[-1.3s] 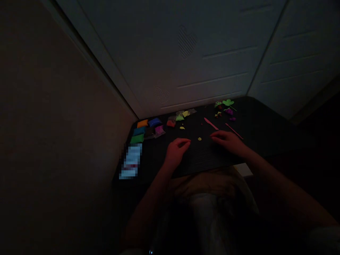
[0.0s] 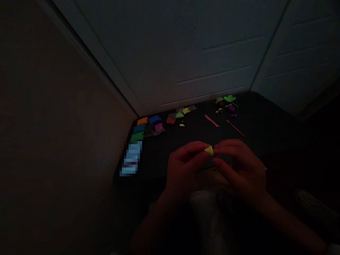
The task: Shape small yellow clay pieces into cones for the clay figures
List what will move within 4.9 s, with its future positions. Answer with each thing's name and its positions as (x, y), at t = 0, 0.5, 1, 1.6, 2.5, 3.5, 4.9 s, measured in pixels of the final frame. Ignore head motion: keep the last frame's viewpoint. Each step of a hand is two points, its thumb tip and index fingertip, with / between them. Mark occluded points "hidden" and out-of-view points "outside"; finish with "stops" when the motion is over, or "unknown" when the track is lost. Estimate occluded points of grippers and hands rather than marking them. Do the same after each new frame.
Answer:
left hand: (208, 153)/(206, 148) (208, 153)/(205, 149) (208, 152)/(206, 148) (206, 151)/(205, 147) (205, 152)/(203, 149) (202, 152)/(202, 149) (201, 150)/(201, 148)
right hand: (213, 160)/(213, 153) (213, 159)/(211, 153) (212, 157)/(210, 153) (212, 156)/(209, 153) (209, 155)/(208, 153) (208, 156)/(207, 153) (207, 156)/(204, 151)

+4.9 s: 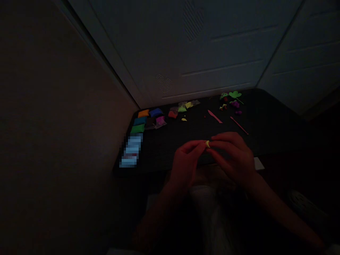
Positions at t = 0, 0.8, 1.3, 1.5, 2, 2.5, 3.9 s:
small yellow clay cone: (208, 144) (209, 144) (209, 146) (205, 145) (209, 147) (209, 149) (194, 131)
left hand: (206, 144)/(206, 142) (205, 147)/(208, 145) (207, 150)/(208, 145) (203, 147)/(202, 144) (207, 150)/(205, 146) (208, 152)/(207, 147) (195, 131)/(197, 129)
right hand: (211, 151)/(209, 146) (213, 152)/(211, 146) (212, 153)/(211, 148) (212, 155)/(213, 148) (212, 155)/(211, 149) (211, 155)/(211, 150) (203, 117)/(204, 115)

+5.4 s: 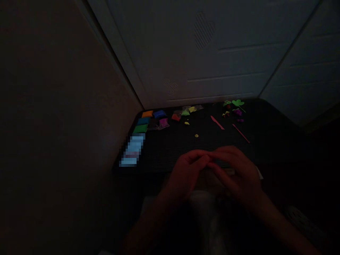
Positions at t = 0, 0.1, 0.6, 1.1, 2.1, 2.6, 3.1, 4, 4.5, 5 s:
clear bag of red clay: (176, 116) (176, 116) (175, 116) (180, 118) (207, 153) (206, 157) (205, 156) (204, 160) (205, 159) (197, 157)
tiny red clay bit: (208, 159) (207, 154) (207, 142) (207, 134) stops
left hand: (210, 157)/(212, 156) (209, 153)/(210, 153) (184, 118)/(178, 114) (183, 113)/(185, 116) (209, 162)/(203, 153) (209, 166)/(206, 159) (207, 165)/(202, 161) (205, 170)/(203, 167) (207, 165)/(201, 168) (196, 159)/(197, 156)
right hand: (212, 167)/(209, 156) (211, 160)/(207, 152) (206, 134)/(205, 133) (211, 130)/(209, 126) (224, 160)/(216, 157) (221, 160)/(208, 157) (214, 165)/(204, 158) (210, 168)/(205, 167) (210, 167)/(204, 162) (220, 160)/(219, 160)

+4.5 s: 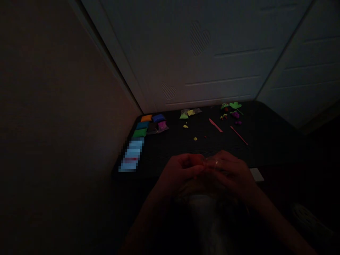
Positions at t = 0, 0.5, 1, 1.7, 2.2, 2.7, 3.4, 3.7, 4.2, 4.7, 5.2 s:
clear bag of red clay: (203, 163) (195, 161) (197, 162) (192, 158) (173, 144) (171, 138) (172, 119) (173, 120) stops
tiny red clay bit: (206, 137) (206, 137) (206, 137) (206, 137) (206, 137) (206, 137) (206, 137) (206, 137) (206, 137) (210, 142) (215, 148)
small red clay lump: hidden hidden hidden (217, 163) (216, 143) (217, 147) hidden hidden hidden hidden (217, 148)
left hand: (205, 168)/(200, 172) (195, 163)/(196, 159) (197, 162)/(198, 159) (192, 157)/(192, 155) (172, 145)/(170, 142) (169, 139)/(165, 135) (174, 121)/(170, 117) (175, 122)/(170, 121) (202, 137)/(203, 134) (208, 137)/(208, 137) (216, 147)/(216, 148)
right hand: (209, 170)/(202, 166) (218, 163)/(217, 164) (211, 167)/(203, 161) (218, 161)/(219, 163) (220, 143)/(218, 139) (216, 145)/(217, 145) (216, 145)/(216, 147) (217, 143)/(215, 141) (219, 142)/(218, 144) (221, 141)/(222, 143) (218, 148)/(218, 144)

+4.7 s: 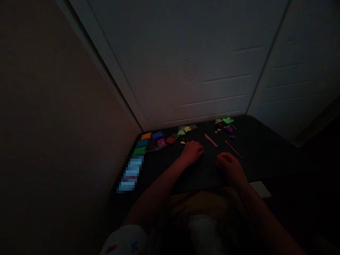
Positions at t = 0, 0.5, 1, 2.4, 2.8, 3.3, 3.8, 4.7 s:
tiny red clay bit: (206, 157) (211, 164) hidden hidden hidden hidden hidden hidden
small red clay lump: hidden (213, 164) (209, 169) (204, 170) hidden hidden hidden hidden
left hand: (205, 152)/(205, 152) (211, 163)/(212, 164) (210, 170)/(211, 169) (199, 162)/(202, 167) (178, 153)/(195, 150) (172, 152)/(189, 145) stops
right hand: (217, 156)/(219, 157) (214, 164)/(213, 159) (209, 173)/(209, 170) (208, 174)/(206, 171) (195, 187)/(190, 177) (193, 195)/(186, 175) stops

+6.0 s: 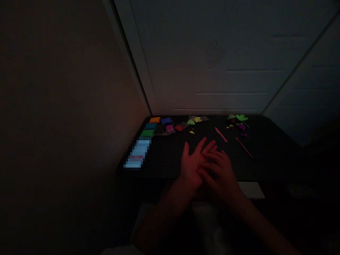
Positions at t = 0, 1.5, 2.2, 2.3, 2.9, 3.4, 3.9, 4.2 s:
right hand: (202, 171)/(200, 166) (202, 184)/(198, 164) (202, 176)/(197, 159) (202, 176)/(196, 161) (200, 183)/(196, 163) (198, 187)/(194, 166) (201, 182)/(197, 162) (201, 183)/(198, 162)

